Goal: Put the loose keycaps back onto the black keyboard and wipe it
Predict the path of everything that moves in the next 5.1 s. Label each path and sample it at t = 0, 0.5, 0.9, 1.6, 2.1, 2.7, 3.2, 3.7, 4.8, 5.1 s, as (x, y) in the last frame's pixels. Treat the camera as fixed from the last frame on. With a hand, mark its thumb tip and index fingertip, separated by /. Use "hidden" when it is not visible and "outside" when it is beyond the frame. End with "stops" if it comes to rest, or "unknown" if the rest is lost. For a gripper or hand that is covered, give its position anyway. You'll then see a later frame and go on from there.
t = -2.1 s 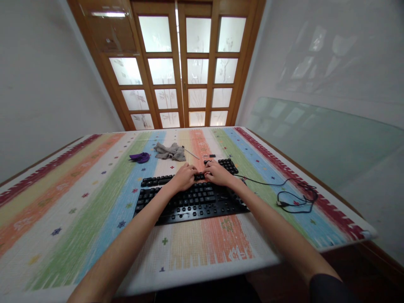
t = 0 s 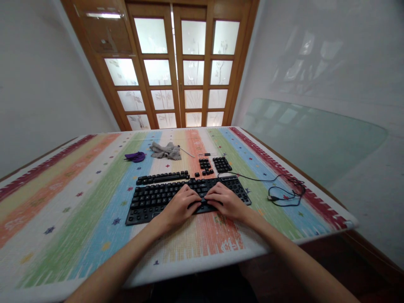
small black keycap: (197, 174) (197, 174) (197, 174) (196, 174) (197, 173) (213, 197) (206, 206) stops
left hand: (201, 204)/(204, 205) (202, 203)/(204, 206) (201, 205)/(201, 208) (196, 178)/(196, 180) (195, 180)/(193, 182) (195, 176)/(196, 177) (202, 209)/(204, 210) (203, 209)/(205, 209) (205, 211)/(207, 209) (205, 210)/(205, 212)
right hand: (208, 200)/(202, 202) (209, 201)/(205, 204) (211, 203)/(209, 207) (200, 175)/(197, 175) (200, 175)/(198, 174) (214, 199)/(212, 198) (213, 208)/(207, 209) stops

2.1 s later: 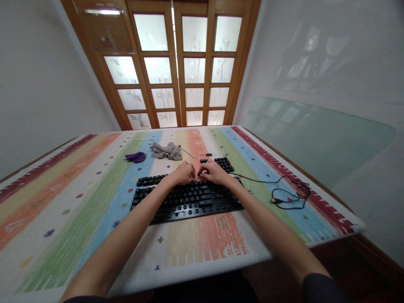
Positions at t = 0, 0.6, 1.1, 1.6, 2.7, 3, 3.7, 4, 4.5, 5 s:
small black keycap: (199, 174) (215, 200) (208, 209) (208, 209) (209, 209) (208, 209) (208, 209) (209, 209) (208, 209) hidden
left hand: (196, 181)/(194, 183) (197, 178)/(197, 179) (204, 212)/(205, 213) (205, 212)/(207, 212) (207, 214)/(209, 212) (206, 213)/(207, 215) (206, 213)/(209, 213) (206, 213)/(209, 212) (208, 215)/(207, 218) (182, 198)/(183, 195)
right hand: (202, 176)/(199, 175) (216, 202)/(214, 200) (215, 211)/(209, 211) (214, 211)/(209, 212) (212, 214)/(209, 215) (213, 212)/(208, 214) (214, 212)/(207, 211) (214, 210)/(209, 210) (214, 211)/(209, 210) (212, 215)/(202, 210)

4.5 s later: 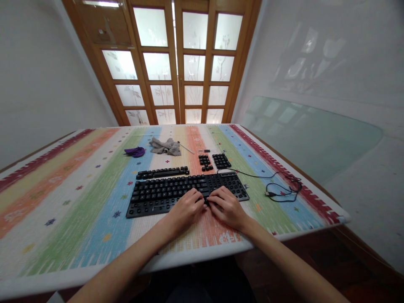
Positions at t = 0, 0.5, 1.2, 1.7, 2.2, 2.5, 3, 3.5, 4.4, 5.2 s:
long black keycap: (143, 173) (143, 173) (139, 174) (129, 174) (130, 206) (130, 209) (133, 205) stops
left hand: (206, 206)/(204, 209) (180, 190)/(181, 187) (143, 179)/(145, 172) (133, 182)/(132, 172) (129, 215)/(132, 203) (128, 217)/(131, 205) (129, 214)/(131, 211) stops
right hand: (211, 203)/(206, 202) (209, 207)/(199, 202) (209, 207)/(200, 202) (209, 204)/(200, 201) (144, 211)/(139, 207) (139, 207)/(131, 208) (142, 202)/(137, 201) stops

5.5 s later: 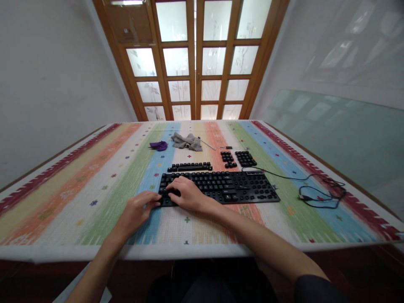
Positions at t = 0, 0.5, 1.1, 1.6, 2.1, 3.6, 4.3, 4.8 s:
left hand: (158, 201)/(161, 201) (158, 201)/(165, 202) (160, 201)/(161, 201) (159, 203)/(163, 206) (159, 199)/(159, 193) (160, 201)/(164, 196) (161, 174)/(163, 171) (172, 165)/(174, 167)
right hand: (170, 194)/(166, 192) (170, 194)/(167, 192) (170, 194)/(166, 193) (168, 195)/(164, 194) (164, 197)/(162, 199) (166, 198)/(165, 198) (180, 170)/(176, 169) (178, 165)/(177, 165)

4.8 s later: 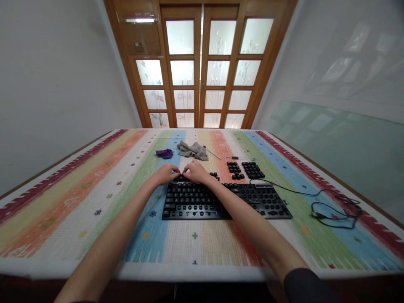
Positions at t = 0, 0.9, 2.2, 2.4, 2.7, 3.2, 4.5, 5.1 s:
small black keycap: (179, 174) (179, 205) (180, 205) (180, 205) (181, 205) (179, 205) (179, 204) hidden
small black keycap: (183, 174) (188, 197) (183, 205) (184, 205) (184, 205) (183, 205) (183, 204) hidden
left hand: (178, 174)/(180, 177) (177, 208)/(181, 208) (178, 207)/(183, 209) (178, 207)/(182, 207) (178, 207)/(182, 207) (179, 210)/(181, 213) (174, 212)/(181, 206) (183, 218)/(189, 209)
right hand: (184, 174)/(183, 174) (189, 199)/(188, 197) (182, 210)/(181, 212) (183, 209)/(182, 210) (184, 208)/(183, 210) (183, 207)/(183, 212) (181, 212)/(185, 215) (193, 177)/(192, 178)

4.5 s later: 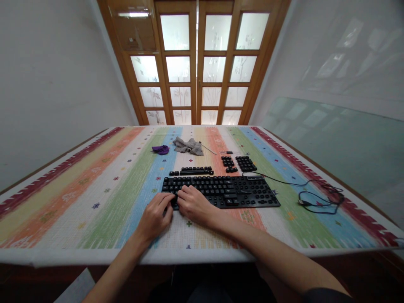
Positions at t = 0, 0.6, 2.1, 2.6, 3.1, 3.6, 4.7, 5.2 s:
small black keycap: (183, 168) (183, 168) (181, 168) (186, 191) (187, 196) (186, 197) hidden hidden
left hand: (169, 203)/(176, 197) (177, 209)/(183, 200) (165, 197)/(167, 189) (184, 199)/(184, 190) (184, 200)/(186, 200) (184, 199)/(188, 201) (185, 192)/(186, 194) (174, 171)/(175, 170)
right hand: (176, 204)/(180, 206) (188, 171)/(187, 172) (184, 169)/(183, 168) (189, 194)/(188, 195) (189, 199)/(186, 200) (189, 201)/(187, 202) (201, 182)/(198, 183) (212, 174)/(211, 174)

